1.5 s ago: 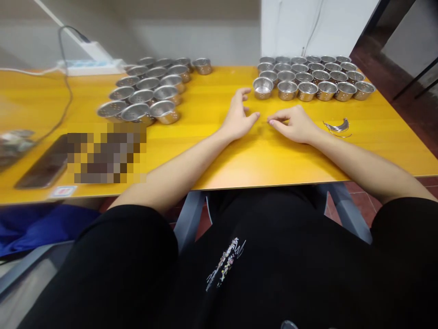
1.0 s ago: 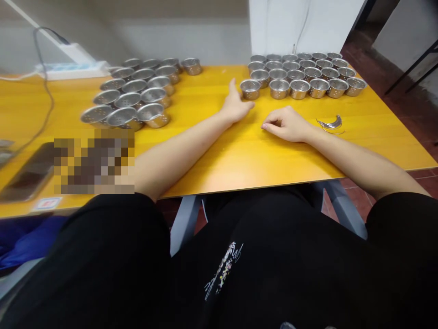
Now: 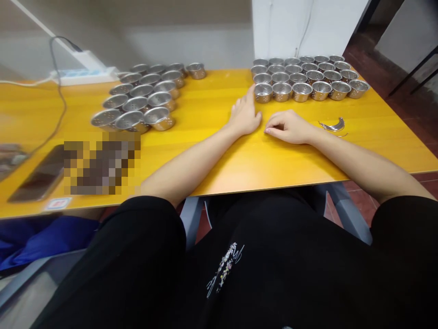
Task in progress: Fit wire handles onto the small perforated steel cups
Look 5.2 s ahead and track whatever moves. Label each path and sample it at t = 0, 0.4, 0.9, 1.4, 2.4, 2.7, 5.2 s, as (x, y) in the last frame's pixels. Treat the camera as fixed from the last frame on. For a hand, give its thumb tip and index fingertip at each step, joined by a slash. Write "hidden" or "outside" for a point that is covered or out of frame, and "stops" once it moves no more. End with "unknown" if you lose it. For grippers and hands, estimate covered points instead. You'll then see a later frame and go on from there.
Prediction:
perforated steel cup: (196, 70) (196, 70) (196, 70) (196, 70) (196, 70) (196, 70) (250, 119)
left hand: (261, 118)/(255, 88) (260, 118)/(256, 90) (258, 118)/(255, 91) (259, 119)/(255, 93) (259, 116)/(256, 93) (258, 116)/(256, 94) (247, 134)/(249, 140)
right hand: (266, 131)/(267, 137) (266, 132)/(267, 137) (267, 132)/(267, 138) (267, 132)/(267, 138) (267, 133)/(267, 138) (267, 133)/(267, 138) (336, 142)/(335, 138)

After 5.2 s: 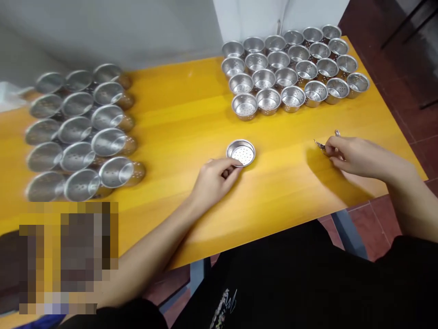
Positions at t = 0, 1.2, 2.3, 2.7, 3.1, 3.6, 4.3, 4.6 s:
perforated steel cup: (241, 154) (270, 195) (261, 200) (268, 205) (268, 205) (268, 207) (260, 210) (244, 216)
curved wire handle: (320, 145) (284, 167) (269, 159) (275, 170) (276, 179) (271, 183) (277, 182) (290, 163)
left hand: (240, 168)/(242, 171) (276, 195)/(254, 154) (258, 195)/(252, 168) (266, 195)/(258, 166) (271, 196)/(257, 163) (273, 197)/(260, 165) (264, 204)/(252, 169) (252, 215)/(242, 181)
right hand: (333, 161)/(332, 156) (294, 174)/(305, 160) (260, 157)/(262, 148) (268, 169)/(263, 151) (276, 176)/(270, 156) (270, 188)/(267, 170) (277, 176)/(273, 161) (287, 155)/(288, 144)

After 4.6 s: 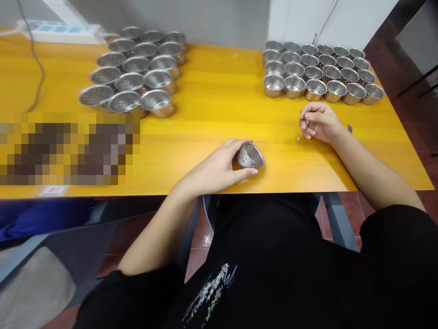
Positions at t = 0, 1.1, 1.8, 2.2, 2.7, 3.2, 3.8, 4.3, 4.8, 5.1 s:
perforated steel cup: (250, 156) (247, 146) (249, 132) (245, 133) (246, 131) (248, 127) (250, 125) stops
curved wire handle: (300, 133) (283, 132) (270, 126) (256, 124) (255, 126) (255, 129) stops
left hand: (254, 171)/(252, 145) (250, 161)/(247, 132) (250, 146)/(252, 118) (246, 149)/(256, 122) (248, 147)/(255, 120) (249, 144)/(256, 116) (251, 145)/(259, 114) (251, 143)/(260, 114) stops
right hand: (301, 117)/(303, 118) (289, 113)/(287, 115) (270, 104)/(275, 110) (261, 115)/(264, 119) (255, 120)/(258, 124) (256, 123)/(261, 126) (258, 122)/(265, 128) (257, 125)/(266, 130) (250, 133)/(264, 141) (249, 132)/(271, 143)

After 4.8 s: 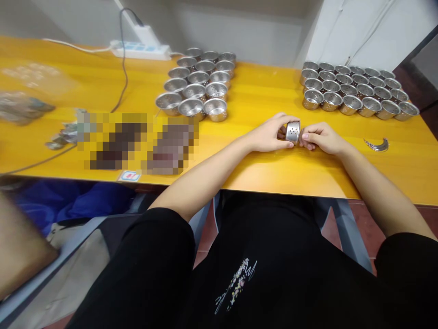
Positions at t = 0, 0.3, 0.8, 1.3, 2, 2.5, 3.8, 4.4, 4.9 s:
left hand: (290, 147)/(299, 122) (288, 147)/(299, 122) (290, 148)/(300, 124) (288, 148)/(299, 125) (293, 151)/(304, 124) (292, 152)/(303, 125) (300, 156)/(306, 127) (298, 145)/(302, 113) (303, 144)/(304, 124)
right hand: (299, 137)/(303, 147) (299, 137)/(310, 148) (297, 141)/(308, 150) (297, 142)/(301, 149) (299, 137)/(304, 147) (293, 143)/(309, 148) (294, 145)/(303, 150) (297, 137)/(294, 142) (295, 137)/(304, 149)

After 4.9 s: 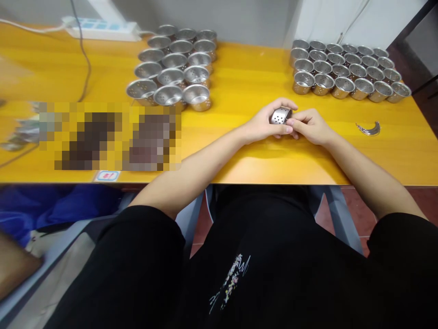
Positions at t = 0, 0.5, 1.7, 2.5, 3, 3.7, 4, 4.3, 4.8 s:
left hand: (293, 132)/(294, 110) (293, 131)/(293, 110) (291, 132)/(295, 110) (288, 142)/(295, 110) (287, 133)/(294, 103) (285, 134)/(296, 98) (284, 138)/(295, 100) stops
right hand: (284, 125)/(295, 137) (282, 129)/(301, 136) (279, 130)/(304, 132) (281, 132)/(305, 133) (289, 112)/(292, 111) (284, 118)/(280, 118) (281, 130)/(286, 133) (284, 131)/(284, 131) (284, 131)/(283, 132)

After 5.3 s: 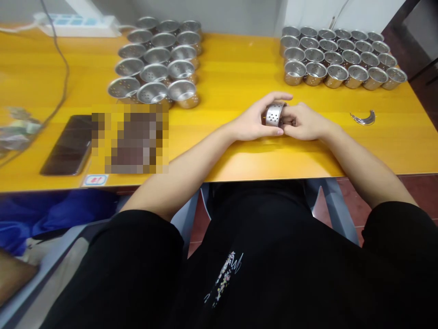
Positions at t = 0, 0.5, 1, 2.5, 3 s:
right hand: (280, 133)/(280, 128) (278, 118)/(286, 113) (278, 122)/(285, 118) (277, 132)/(288, 122) (274, 113)/(285, 104)

